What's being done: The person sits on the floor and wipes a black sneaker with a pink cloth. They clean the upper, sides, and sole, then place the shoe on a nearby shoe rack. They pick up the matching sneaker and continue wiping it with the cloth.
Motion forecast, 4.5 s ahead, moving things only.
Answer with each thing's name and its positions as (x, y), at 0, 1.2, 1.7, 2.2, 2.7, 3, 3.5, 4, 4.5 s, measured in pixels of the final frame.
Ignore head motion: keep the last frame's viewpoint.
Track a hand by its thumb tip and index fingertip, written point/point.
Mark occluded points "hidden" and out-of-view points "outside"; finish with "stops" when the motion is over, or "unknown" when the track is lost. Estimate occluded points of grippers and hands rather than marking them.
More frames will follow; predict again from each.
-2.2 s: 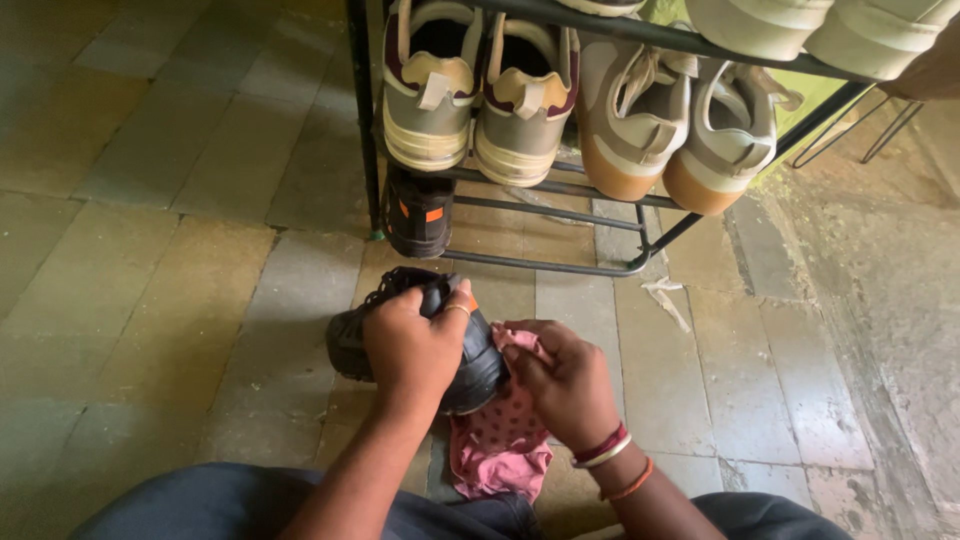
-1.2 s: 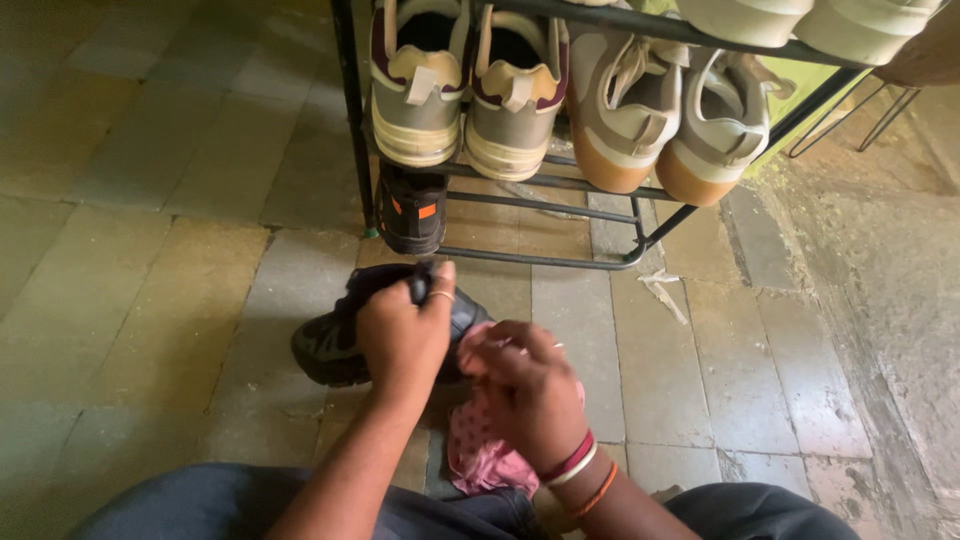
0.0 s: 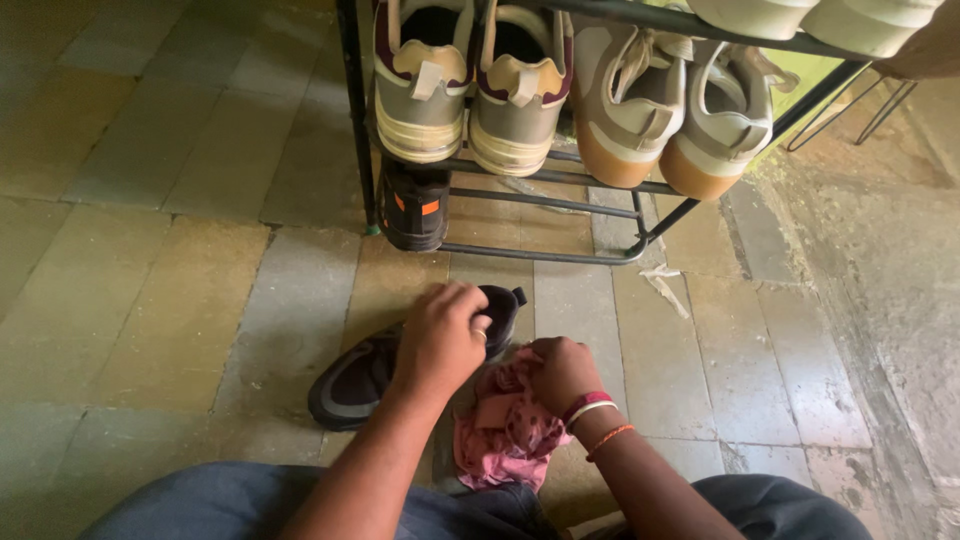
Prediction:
black and grey sneaker: (408, 357) (442, 372) (444, 346) (446, 337) (479, 355) (462, 349) (456, 316) stops
left hand: (484, 326)/(472, 306) (451, 339)/(400, 324) (428, 384)/(380, 339) (391, 300)/(356, 272) (475, 432)/(445, 322) (438, 385)/(409, 331) (404, 298)/(399, 312) (424, 332)/(396, 327) (413, 317)/(401, 317)
right hand: (521, 360)/(520, 354) (536, 333)/(544, 343) (529, 326)/(545, 340) (531, 337)/(538, 351) (530, 337)/(537, 350) (556, 322)/(567, 329) (539, 315)/(547, 327) (541, 316)/(549, 329) (490, 339)/(488, 329)

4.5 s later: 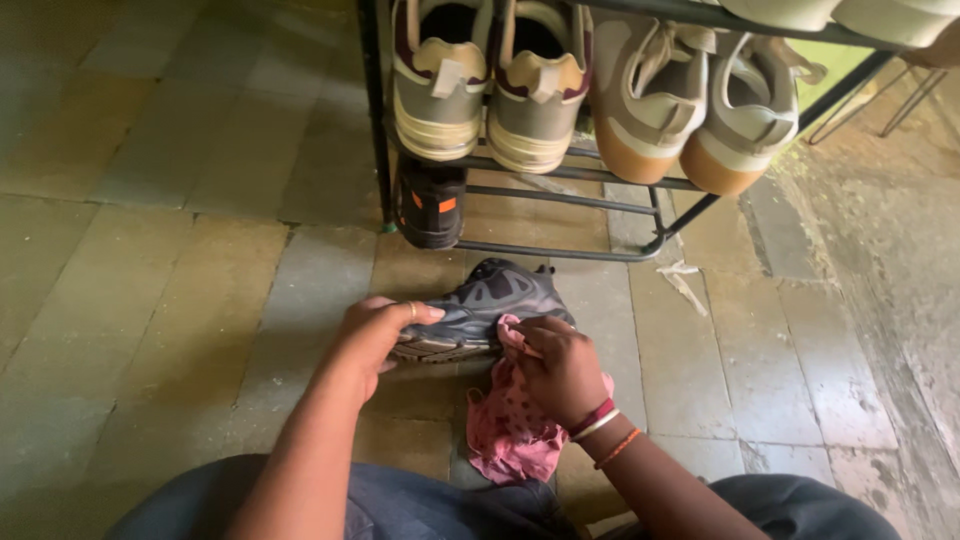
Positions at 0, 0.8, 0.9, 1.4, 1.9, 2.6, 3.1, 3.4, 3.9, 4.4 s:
black and grey sneaker: (477, 315) (492, 311) (495, 314) (491, 310) (496, 313) (508, 314) (495, 315) stops
left hand: (433, 316)/(420, 316) (444, 321)/(427, 317) (444, 322)/(426, 317) (444, 321)/(428, 314) (451, 322)/(433, 311) (450, 312)/(439, 316) (439, 315)/(428, 318) (452, 330)/(427, 322) stops
right hand: (510, 338)/(507, 329) (518, 345)/(508, 328) (509, 361)/(493, 345) (546, 345)/(536, 337) (502, 357)/(489, 341) (519, 361)/(498, 340) (547, 332)/(540, 328) (512, 344)/(504, 334) (543, 339)/(536, 328) (510, 338)/(513, 335)

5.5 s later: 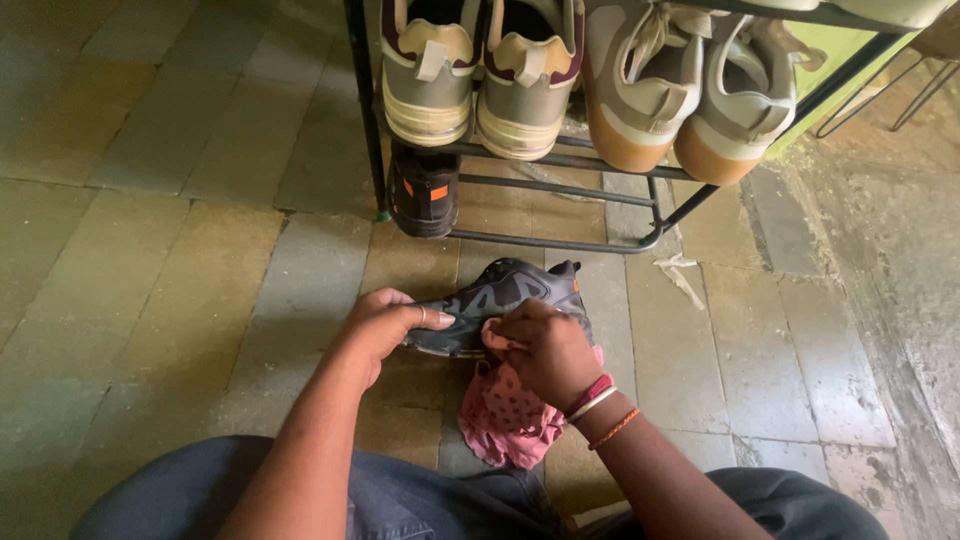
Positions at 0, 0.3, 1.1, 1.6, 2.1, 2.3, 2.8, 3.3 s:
black and grey sneaker: (492, 309) (487, 307) (493, 307) (504, 317) (503, 318) (505, 317) (505, 320) (518, 319)
left hand: (442, 321)/(420, 309) (443, 319)/(421, 312) (449, 318)/(424, 307) (463, 334)/(432, 301) stops
right hand: (505, 346)/(494, 329) (548, 323)/(551, 322) (516, 326)/(523, 322) (543, 301)/(536, 294) (537, 317)/(519, 304) (554, 313)/(538, 297) (532, 325)/(519, 314) (502, 344)/(479, 327)

